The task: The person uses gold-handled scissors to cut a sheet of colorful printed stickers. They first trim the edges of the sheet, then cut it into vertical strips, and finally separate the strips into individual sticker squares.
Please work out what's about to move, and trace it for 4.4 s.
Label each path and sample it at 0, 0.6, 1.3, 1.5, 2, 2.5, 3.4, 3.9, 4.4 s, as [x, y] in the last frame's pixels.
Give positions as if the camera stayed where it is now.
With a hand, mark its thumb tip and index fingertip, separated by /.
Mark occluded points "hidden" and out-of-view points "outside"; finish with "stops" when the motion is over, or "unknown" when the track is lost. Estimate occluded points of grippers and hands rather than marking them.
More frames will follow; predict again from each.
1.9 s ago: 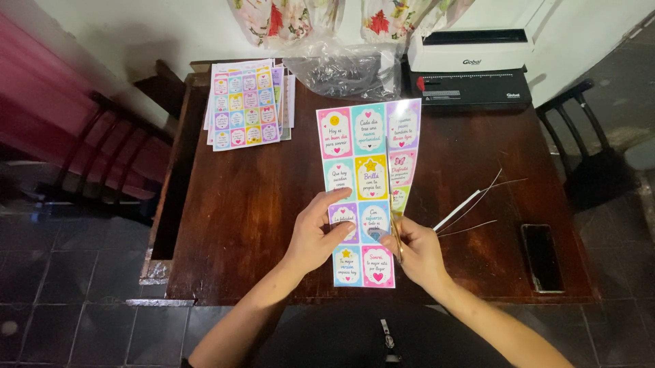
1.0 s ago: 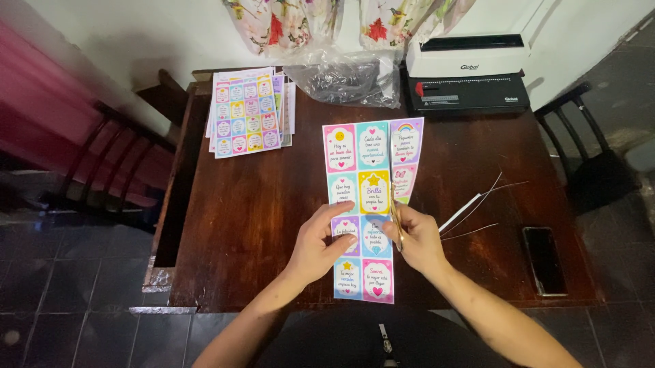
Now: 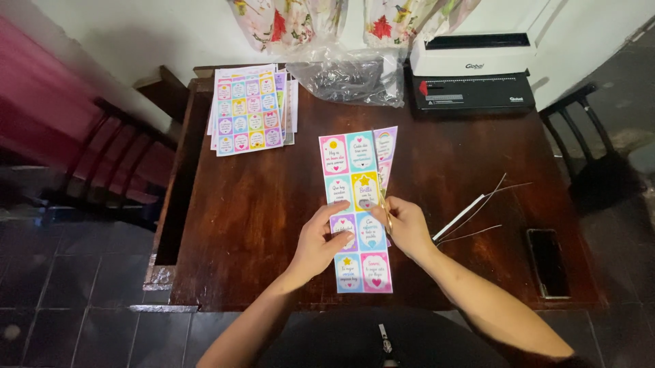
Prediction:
gold-handled scissors: [383, 199] [385, 214] [387, 232] [386, 232] [385, 233] [386, 232] [387, 232] [385, 231] [381, 234]
colorful sticker sheet with blue star end: [355, 210] [293, 148] [345, 118] [344, 117] [344, 119] [345, 119] [341, 119] [341, 120] [339, 132]
left hand: [351, 235]/[349, 206] [308, 188]/[298, 162] [349, 179]/[344, 131] [350, 182]/[344, 133] [349, 184]/[343, 135] [350, 183]/[346, 134] [349, 184]/[342, 134] [348, 184]/[340, 135] [350, 198]/[342, 152]
right hand: [372, 210]/[377, 219] [386, 247]/[395, 251] [391, 274]/[394, 275] [389, 274]/[393, 275] [391, 278]/[392, 276] [390, 277]/[394, 273] [387, 275]/[397, 278] [387, 274]/[399, 279] [383, 276]/[392, 279]

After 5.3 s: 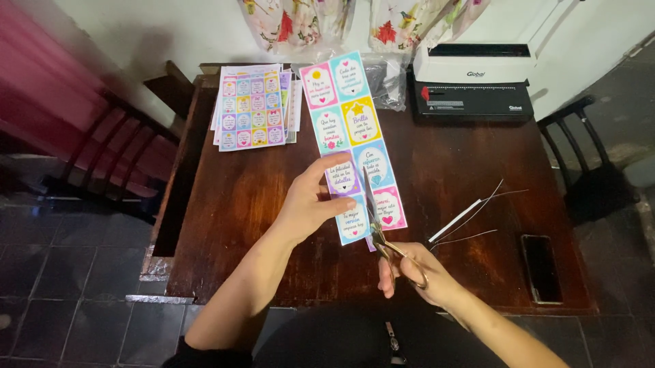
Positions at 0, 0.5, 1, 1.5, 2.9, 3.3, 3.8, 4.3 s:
colorful sticker sheet with blue star end: [350, 147] [359, 151] [358, 149] [358, 149] [360, 187] [362, 187] [360, 183] [365, 206]
left hand: [352, 206]/[349, 161] [361, 213]/[360, 170] [362, 212]/[360, 170] [363, 214]/[361, 170] [353, 203]/[352, 169] [355, 203]/[352, 168] [355, 203]/[353, 169] [354, 199]/[356, 172]
right hand: [407, 260]/[384, 273] [380, 264]/[384, 272] [379, 265]/[386, 272] [377, 267]/[389, 272] [375, 262]/[381, 262] [374, 262]/[388, 268] [374, 262]/[388, 268] [374, 256]/[382, 256]

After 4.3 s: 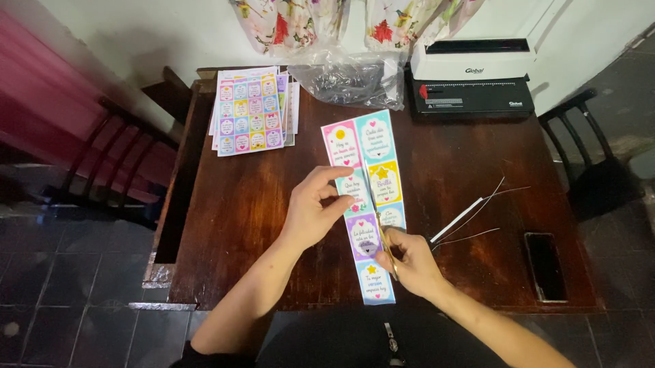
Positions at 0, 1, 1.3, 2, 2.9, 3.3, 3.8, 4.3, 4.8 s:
gold-handled scissors: [380, 225] [380, 223] [379, 217] [380, 215] [380, 210] [362, 206] [375, 201] [363, 202] [468, 217]
colorful sticker sheet with blue star end: [362, 206] [362, 209] [361, 214] [361, 214] [364, 218] [348, 227] [289, 248] [276, 233] [297, 225]
thin white paper trimmings: [464, 216] [464, 216] [464, 216] [464, 216] [464, 216] [464, 216] [464, 216] [464, 216] [489, 206]
left hand: [351, 200]/[352, 173] [354, 202]/[354, 174] [357, 205]/[358, 178] [357, 205]/[359, 179] [358, 212]/[360, 186] [343, 217]/[341, 197] [279, 235]/[279, 224] [269, 226]/[268, 213] [295, 217]/[296, 204]
right hand: [374, 256]/[382, 256] [372, 251]/[385, 257] [371, 243]/[386, 247] [371, 240]/[386, 246] [369, 232]/[380, 238] [359, 228]/[364, 237] [371, 222]/[376, 229] [352, 216]/[365, 218] [452, 229]/[455, 239]

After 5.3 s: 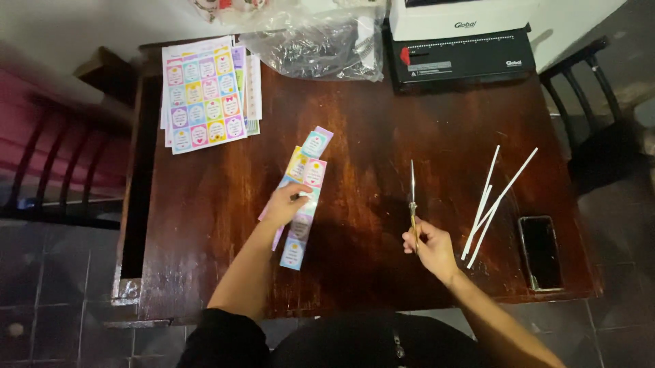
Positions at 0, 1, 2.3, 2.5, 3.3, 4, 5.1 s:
gold-handled scissors: [413, 208] [416, 173] [373, 216] [372, 216] [369, 218] [369, 227] [373, 240]
colorful sticker sheet with blue star end: [303, 214] [345, 203] [330, 186] [328, 189] [326, 190] [326, 198] [310, 209]
left hand: [307, 199]/[310, 191] [354, 248]/[359, 244] [352, 191]/[351, 185] [351, 193]/[351, 187] [349, 195]/[349, 188] [350, 203]/[349, 196] [316, 213]/[319, 209]
right hand: [405, 232]/[410, 239] [393, 204]/[397, 203] [374, 242]/[372, 250] [372, 243]/[372, 250] [369, 245]/[371, 254] [367, 253]/[369, 261] [371, 265]/[373, 272]

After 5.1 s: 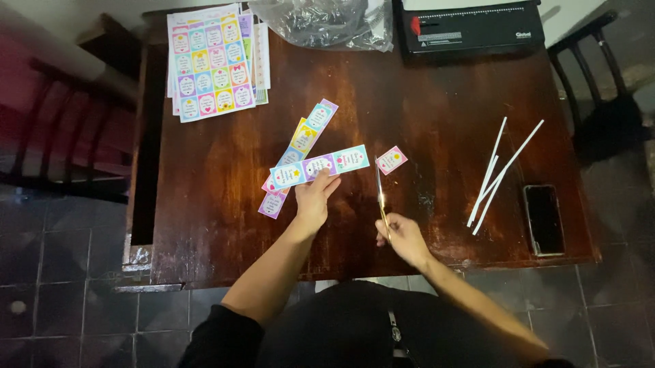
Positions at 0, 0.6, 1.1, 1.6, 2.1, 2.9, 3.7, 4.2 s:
gold-handled scissors: [381, 199] [367, 202] [368, 201] [368, 200] [372, 202] [378, 199] [371, 203] [372, 202]
colorful sticker sheet with blue star end: [319, 167] [344, 168] [343, 166] [346, 166] [352, 167] [340, 173] [359, 171] [361, 169]
left hand: [326, 170]/[328, 167] [350, 172]/[351, 168] [351, 171]/[351, 167] [352, 169]/[353, 166] [358, 171]/[359, 167] [326, 176]/[329, 174] [350, 173]/[353, 169] [352, 172]/[356, 168]

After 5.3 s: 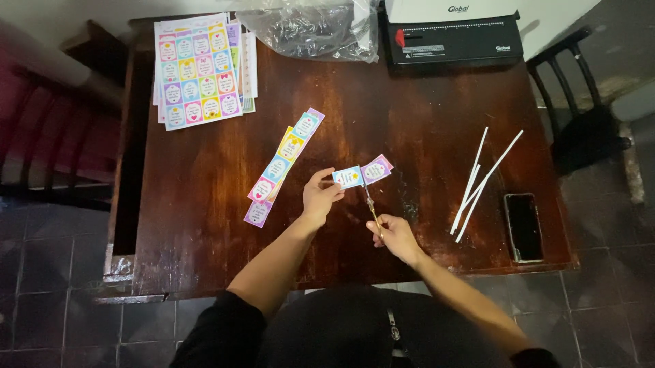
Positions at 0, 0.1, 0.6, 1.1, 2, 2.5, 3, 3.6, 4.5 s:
gold-handled scissors: [369, 202] [370, 203] [395, 210] [376, 204] [378, 174] [368, 184] [380, 167] [400, 131] [372, 211]
colorful sticker sheet with blue star end: [348, 178] [345, 177] [369, 168] [369, 168] [369, 168] [369, 168] [369, 168] hidden hidden
teal, yellow, blue and pink sticker strip: [285, 157] [285, 157] [285, 157] [278, 158] [259, 176] [254, 172] [259, 169] [306, 184] [318, 174]
left hand: [339, 185]/[334, 170] [337, 186]/[331, 172] [313, 167]/[305, 155] [275, 183]/[260, 170] [239, 193]/[238, 182] [259, 181]/[244, 168] [265, 174]/[261, 163] [295, 166]/[292, 151] [342, 170]/[343, 163]
right hand: [369, 222]/[373, 232] [370, 222]/[373, 232] [394, 234]/[395, 243] [376, 227]/[379, 236] [373, 196]/[370, 202] [364, 204]/[364, 212] [365, 203]/[373, 199] [375, 173]/[386, 171] [372, 239]/[371, 243]

